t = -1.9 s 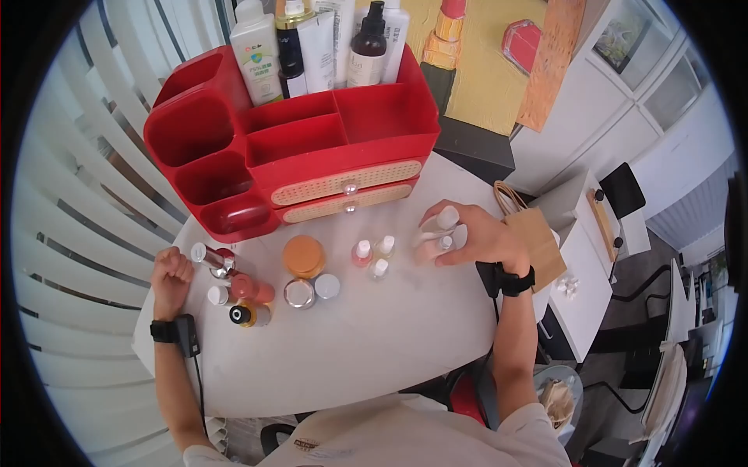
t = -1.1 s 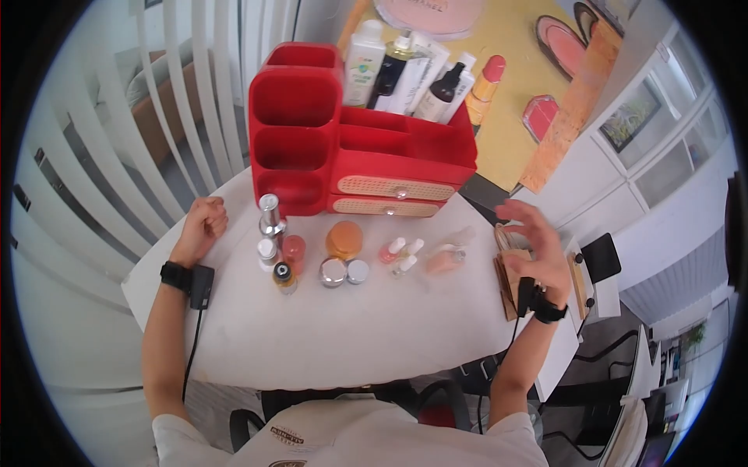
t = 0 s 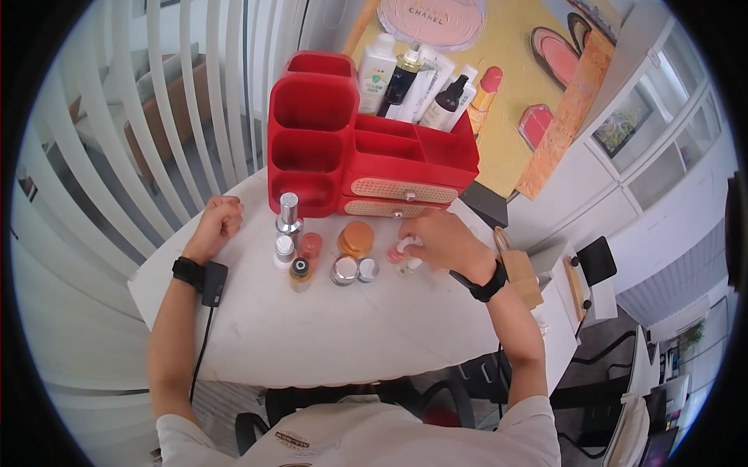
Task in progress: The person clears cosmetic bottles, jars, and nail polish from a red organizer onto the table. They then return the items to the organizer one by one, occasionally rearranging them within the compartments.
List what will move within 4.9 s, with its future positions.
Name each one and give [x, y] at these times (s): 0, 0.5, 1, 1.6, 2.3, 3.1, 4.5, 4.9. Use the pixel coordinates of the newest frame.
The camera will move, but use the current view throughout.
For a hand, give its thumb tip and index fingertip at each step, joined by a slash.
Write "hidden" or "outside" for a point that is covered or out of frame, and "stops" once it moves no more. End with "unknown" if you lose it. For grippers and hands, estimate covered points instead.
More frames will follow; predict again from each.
pink nail polish with white cap: [397, 250] [400, 241] [405, 130] [369, 139] stops
clear nail polish with white cap: [419, 249] [419, 249] [419, 249] [419, 249] [419, 249] [419, 249] [399, 128] [395, 140]
pale nail polish with white cap: [409, 265] [409, 265] [409, 265] [409, 265] [409, 265] [409, 265] [417, 138] [410, 150]
right hand: [410, 248]/[408, 238] [414, 238]/[409, 227] [427, 119]/[423, 105] [399, 159]/[402, 133] outside outside [422, 123]/[429, 115] [396, 138]/[408, 138]

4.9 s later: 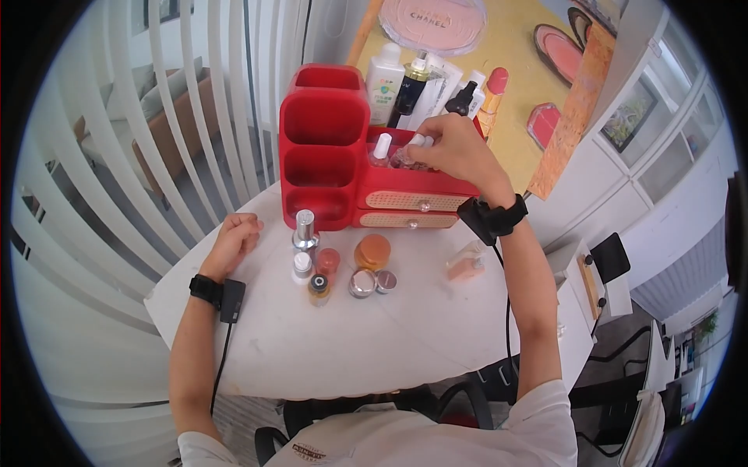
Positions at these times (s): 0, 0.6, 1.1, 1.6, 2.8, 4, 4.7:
pink square perfume bottle: [464, 270] [464, 270] [464, 270] [464, 270] [467, 269] [399, 127] [394, 131]
right hand: [408, 150]/[420, 149] [432, 162]/[419, 148] [376, 138]/[391, 154] [379, 120]/[396, 161] [486, 274]/[493, 265] [404, 108]/[413, 105] [397, 117]/[407, 116]

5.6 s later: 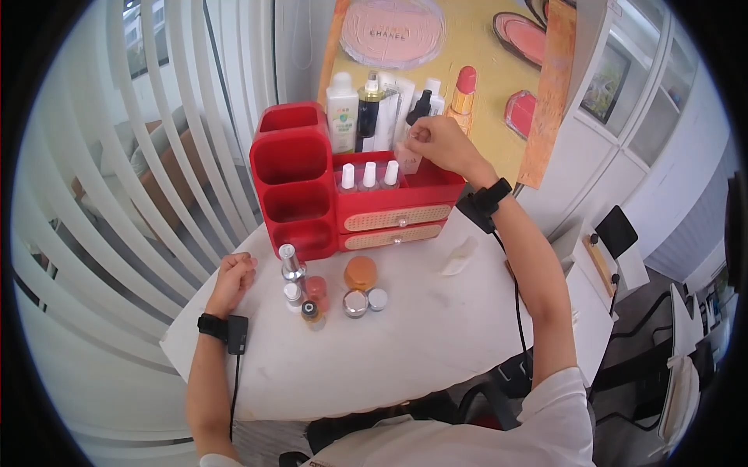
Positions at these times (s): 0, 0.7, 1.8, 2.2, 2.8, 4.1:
orange cream jar: [360, 273] [360, 273] [432, 154] [419, 168] stops
right hand: [409, 143]/[415, 138] [408, 169]/[410, 162] [436, 152]/[449, 140] [420, 171]/[426, 159] [422, 170]/[430, 161] [415, 157]/[439, 160]

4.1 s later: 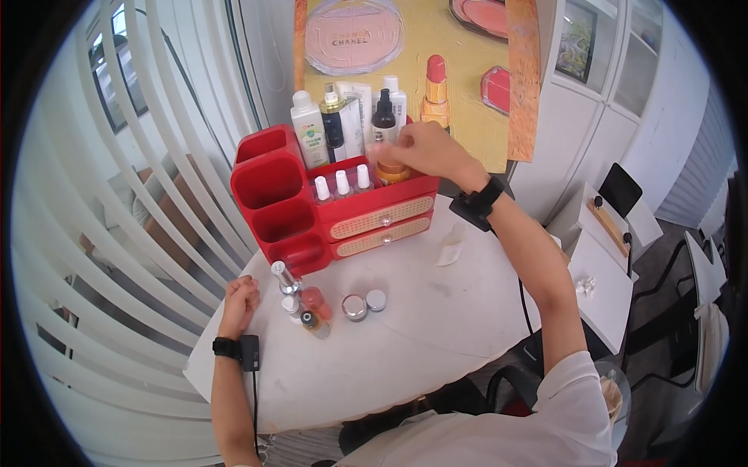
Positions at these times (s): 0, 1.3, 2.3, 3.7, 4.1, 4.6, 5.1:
frosted clear bottle: [451, 248] [451, 248] [410, 126] [403, 139] stops
tall silver-capped bottle: [286, 280] [286, 280] [286, 280] [286, 280] [280, 274] [402, 111] [423, 137]
right hand: [381, 156]/[408, 154] [434, 188]/[451, 172] [415, 105]/[420, 76] [306, 256]/[292, 240] [277, 272]/[271, 251] [414, 75]/[426, 50] [427, 115]/[434, 96]

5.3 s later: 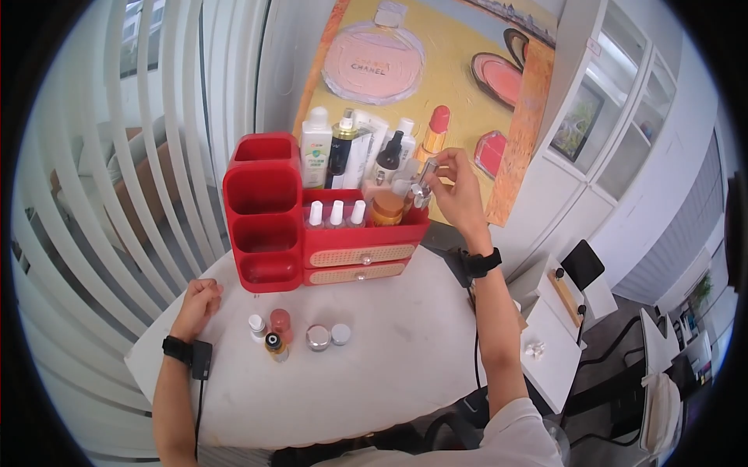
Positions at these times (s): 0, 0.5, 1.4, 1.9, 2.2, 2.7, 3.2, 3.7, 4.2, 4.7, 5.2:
small blue jar with silver lid: [340, 334] [340, 334] [340, 334] [340, 334] [340, 334] [340, 334] [340, 334] [340, 334] [378, 291] [426, 233] [374, 351]
left hand: [219, 289]/[205, 300] [208, 284]/[197, 296] [292, 357]/[260, 316] [296, 359]/[301, 301] [292, 366]/[300, 317] [285, 361]/[297, 313] [283, 366]/[302, 310] [342, 362]/[352, 328] [364, 331]/[380, 316] [427, 242]/[441, 212] [375, 356]/[384, 342]
right hand: [429, 176]/[438, 158] [426, 188]/[437, 160] [417, 202]/[420, 183] [423, 205]/[423, 189] [428, 208]/[427, 191] [422, 209]/[424, 190] [419, 207]/[426, 181] [418, 207]/[425, 181] [427, 203]/[427, 182] [421, 206]/[428, 184] [420, 207]/[427, 183]

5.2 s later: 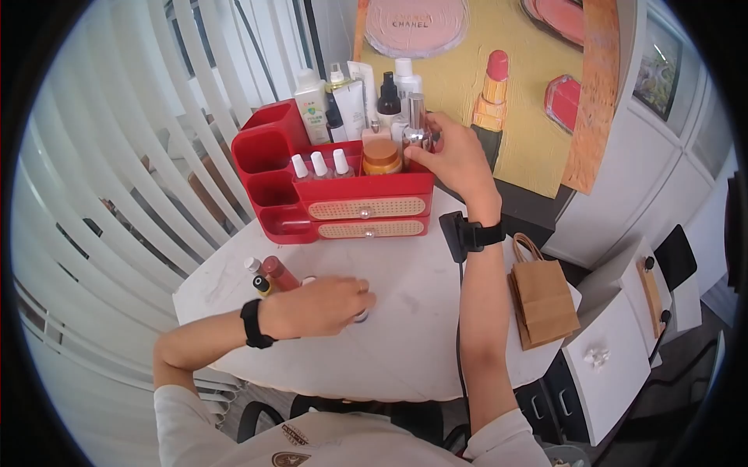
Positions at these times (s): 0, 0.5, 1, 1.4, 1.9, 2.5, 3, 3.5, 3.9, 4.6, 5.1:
pink square perfume bottle: [375, 135] [375, 135] [380, 130] [374, 128] [304, 126] [310, 148] stops
frosted clear bottle: [400, 128] [400, 128] [400, 128] [400, 128] [400, 128] [400, 131] [365, 91] [339, 136] stops
left hand: [354, 318]/[365, 306] [373, 185]/[363, 167] [373, 121]/[373, 114] [372, 119]/[374, 110] [297, 104]/[301, 94] [306, 142]/[313, 129] [244, 127]/[243, 113] [221, 202]/[218, 192] [237, 233]/[235, 234] [253, 256]/[238, 259] [247, 253]/[239, 255]
right hand: [410, 152]/[426, 125] [425, 135]/[441, 120] [414, 147]/[430, 128] [414, 148]/[430, 128] [407, 118]/[443, 101] [404, 113]/[417, 101] [363, 58]/[378, 45] [330, 111]/[344, 97] [327, 119]/[342, 103] [404, 156]/[428, 125] [409, 144]/[425, 116]

